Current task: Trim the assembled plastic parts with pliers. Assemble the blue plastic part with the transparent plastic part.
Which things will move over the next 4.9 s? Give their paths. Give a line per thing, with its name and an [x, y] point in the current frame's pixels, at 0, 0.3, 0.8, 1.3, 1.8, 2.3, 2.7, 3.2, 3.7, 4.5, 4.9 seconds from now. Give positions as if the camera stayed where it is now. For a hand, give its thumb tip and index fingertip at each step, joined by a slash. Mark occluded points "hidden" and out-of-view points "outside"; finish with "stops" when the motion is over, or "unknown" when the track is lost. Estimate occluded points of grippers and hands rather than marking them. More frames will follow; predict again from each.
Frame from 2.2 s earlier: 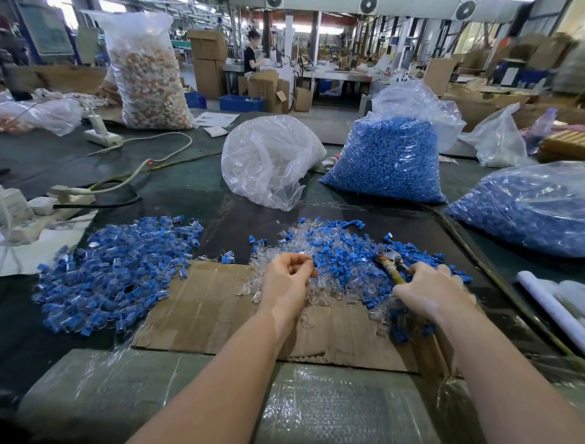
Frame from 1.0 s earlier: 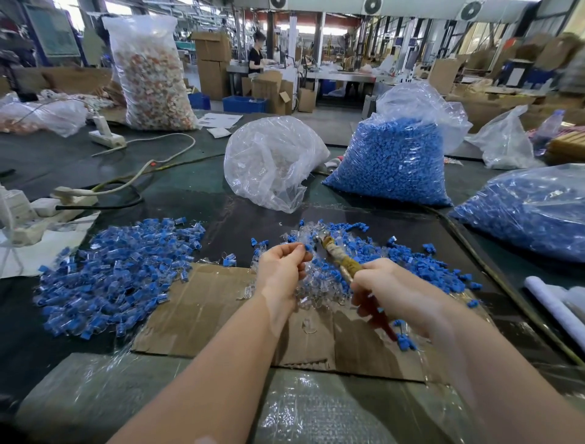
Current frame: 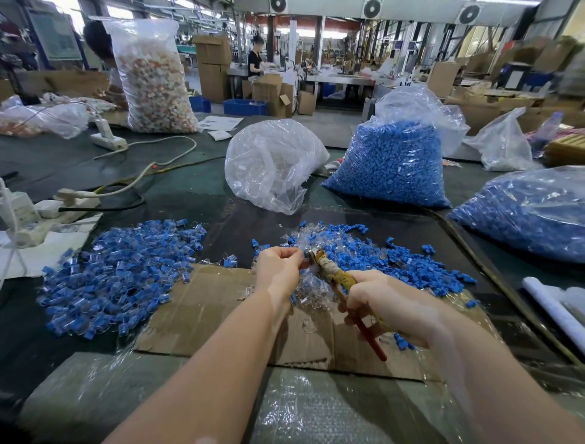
pliers with red and taped handles: [346, 283] [349, 287] [359, 276] [400, 288] [401, 284] [417, 294] stops
assembled blue and clear plastic part: [304, 254] [306, 257] [268, 251] hidden hidden hidden hidden hidden hidden hidden hidden
transparent plastic part: hidden hidden hidden hidden hidden [326, 313] [326, 310] [324, 307] [323, 304] [315, 291] [312, 293]
blue plastic part: hidden hidden hidden hidden hidden hidden hidden hidden [369, 270] [328, 288] [320, 295]
left hand: [299, 249]/[304, 252] [301, 255]/[307, 257] [265, 248]/[269, 246] [256, 262]/[259, 256] [325, 320]/[322, 314] [334, 314]/[333, 307] [333, 311]/[332, 301] [327, 305]/[330, 298] [325, 299]/[328, 294] [312, 293]/[325, 285] [311, 295]/[316, 290]
right hand: [348, 305]/[342, 297] [347, 307]/[347, 305] [352, 302]/[346, 269] [395, 288]/[413, 264] [392, 281]/[405, 260] [375, 274]/[374, 267] [375, 277]/[374, 271] [376, 268]/[377, 270] [367, 271]/[366, 269] [334, 291]/[335, 296] [323, 300]/[329, 308]

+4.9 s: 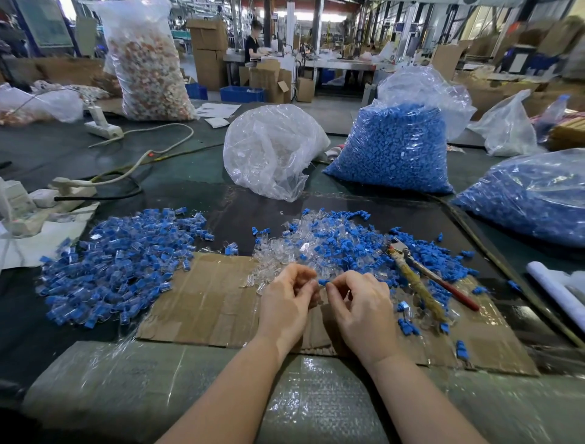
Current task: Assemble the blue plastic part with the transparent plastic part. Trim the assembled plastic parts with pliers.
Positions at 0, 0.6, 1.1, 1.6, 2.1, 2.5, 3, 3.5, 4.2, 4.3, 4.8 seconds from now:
pliers with red and taped handles: [420, 278] [420, 278] [420, 278] [416, 277] [418, 268] [411, 267] [392, 257] [348, 283] [350, 284] [351, 286] [373, 276]
transparent plastic part: [315, 279] [319, 284] [322, 283] [318, 273] [322, 263] [320, 262] [315, 248] [308, 250] [309, 250] [309, 250] [270, 251]
blue plastic part: [324, 282] [325, 285] [326, 285] [320, 275] [324, 265] [322, 264] [316, 249] [310, 252] [311, 253] [311, 253] [271, 252]
left hand: [314, 281]/[319, 277] [316, 282]/[324, 281] [321, 283]/[324, 280] [321, 273]/[324, 272] [323, 264]/[324, 263] [323, 264]/[324, 263] [313, 249]/[315, 247] [305, 252]/[306, 252] [306, 254]/[309, 255] [307, 256]/[310, 255] [270, 251]/[273, 252]
right hand: [327, 286]/[333, 295] [319, 295]/[318, 280] [321, 293]/[319, 276] [409, 284]/[431, 280] [418, 274]/[421, 269] [415, 280]/[424, 257] [386, 277]/[387, 273] [353, 308]/[348, 302] [352, 309]/[353, 306] [348, 303]/[354, 306] [356, 295]/[353, 276]

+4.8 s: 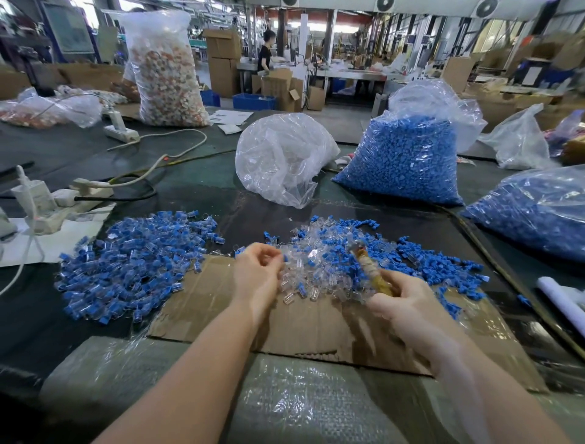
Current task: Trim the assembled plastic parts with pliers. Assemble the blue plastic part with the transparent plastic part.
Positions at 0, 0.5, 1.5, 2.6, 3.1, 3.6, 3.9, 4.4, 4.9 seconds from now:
pliers with red and taped handles: [380, 284] [422, 290] [427, 286] stops
transparent plastic part: hidden hidden [295, 281] [322, 293] [313, 285] [313, 285] [313, 283] [305, 277] [315, 280]
left hand: [279, 256]/[282, 257] [242, 265]/[244, 253] [300, 278]/[296, 270] [327, 294]/[327, 288] [313, 286]/[317, 282] [314, 287]/[314, 288] [314, 286]/[315, 283] [301, 277]/[308, 278] [306, 272]/[320, 281]
right hand: [363, 303]/[361, 283] [410, 288]/[431, 276] [381, 275]/[374, 269] [352, 266]/[347, 262] [319, 268]/[313, 264] [325, 293]/[325, 293] [328, 260]/[324, 259] [335, 254]/[339, 258] [323, 281]/[328, 288]

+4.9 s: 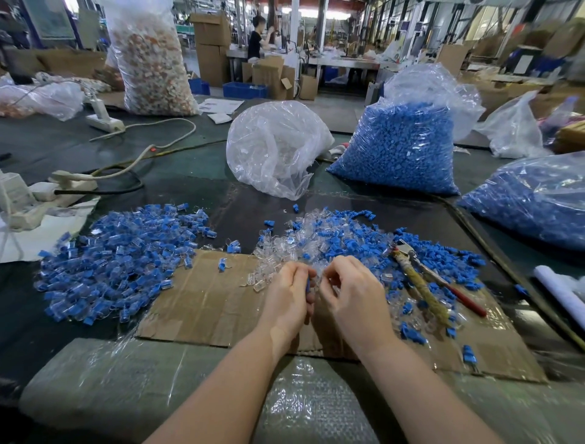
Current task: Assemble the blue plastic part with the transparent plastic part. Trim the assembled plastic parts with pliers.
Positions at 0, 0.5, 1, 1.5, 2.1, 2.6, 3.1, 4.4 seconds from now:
transparent plastic part: [312, 274] [329, 274] [325, 280] [323, 280] [323, 281] [321, 280] [327, 290] [325, 277]
blue plastic part: hidden hidden hidden hidden [365, 251] [330, 280] [332, 290] [327, 279]
left hand: [302, 266]/[316, 275] [328, 276]/[334, 274] [326, 279]/[333, 273] [325, 279]/[332, 279] [325, 280]/[329, 277] [322, 279]/[324, 277] [326, 287]/[334, 286] [326, 278]/[328, 275]
right hand: [320, 275]/[325, 282] [332, 272]/[331, 279] [375, 238]/[374, 239] [361, 240]/[360, 246] [364, 246]/[360, 248] [334, 281]/[335, 287] [329, 289]/[334, 300] [407, 271]/[436, 277]

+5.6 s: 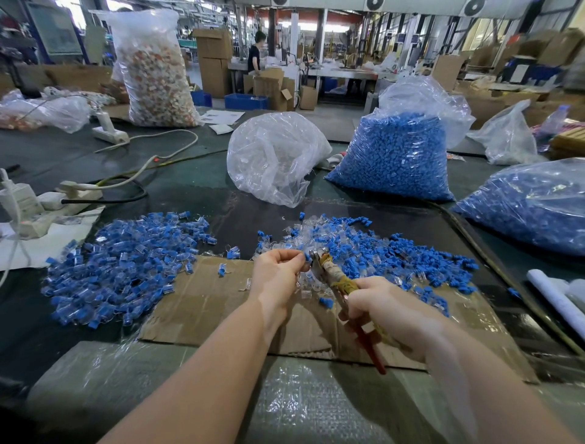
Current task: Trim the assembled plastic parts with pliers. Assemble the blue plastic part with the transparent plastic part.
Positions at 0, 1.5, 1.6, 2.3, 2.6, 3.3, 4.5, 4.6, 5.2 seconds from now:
pliers with red and taped handles: [346, 290] [418, 276] [424, 279] [426, 283] [435, 290] stops
transparent plastic part: [306, 257] [205, 258] hidden hidden hidden hidden hidden hidden hidden
blue plastic part: [308, 259] [206, 260] hidden hidden hidden hidden hidden hidden hidden
transparent plastic part: hidden hidden hidden [309, 289] [310, 289] [329, 287] [323, 291] stops
blue plastic part: [326, 302] [326, 302] [326, 302] [326, 302] [326, 302] [338, 290] [328, 293] stops
left hand: [302, 255]/[305, 253] [196, 262]/[203, 257] [193, 264]/[197, 259] [314, 285]/[317, 272] [311, 285]/[314, 275] [330, 285]/[331, 280] [320, 289]/[327, 285] [321, 290]/[329, 287] [326, 292]/[327, 289]
right hand: [347, 313]/[347, 309] [410, 289]/[417, 258] [419, 289]/[431, 261] [408, 281]/[426, 260] [330, 293]/[331, 286] [343, 293]/[338, 291] [328, 299]/[329, 287] [329, 301]/[325, 285] [344, 288]/[348, 267]

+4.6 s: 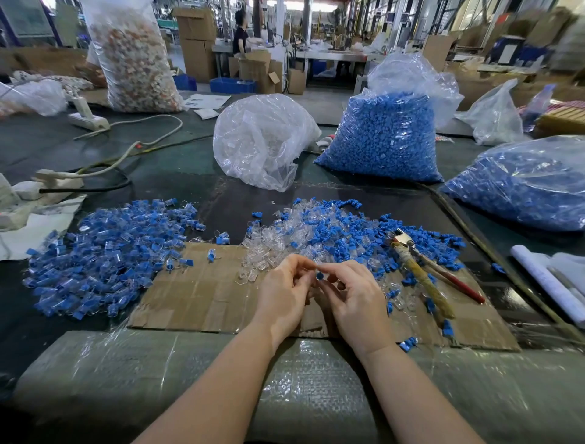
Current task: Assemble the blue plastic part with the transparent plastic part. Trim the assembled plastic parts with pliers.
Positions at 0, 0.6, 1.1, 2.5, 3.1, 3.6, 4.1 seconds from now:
pliers with red and taped handles: [423, 266] [423, 266] [414, 266] [339, 266] [353, 259] [425, 262] [429, 266]
transparent plastic part: [314, 273] [316, 273] [314, 264] [296, 238] [263, 241] hidden hidden
blue plastic part: [319, 276] [319, 276] [317, 266] [298, 239] [264, 243] hidden hidden
left hand: [312, 271]/[319, 267] [316, 273]/[318, 270] [311, 265]/[314, 263] [291, 239]/[293, 238] [261, 240]/[263, 237] [228, 249]/[228, 237] [418, 332]/[414, 312]
right hand: [320, 281]/[316, 266] [334, 268]/[338, 248] [407, 274]/[431, 280] [344, 293]/[341, 285] [348, 289]/[338, 254] [415, 272]/[428, 243] [414, 267]/[434, 246]

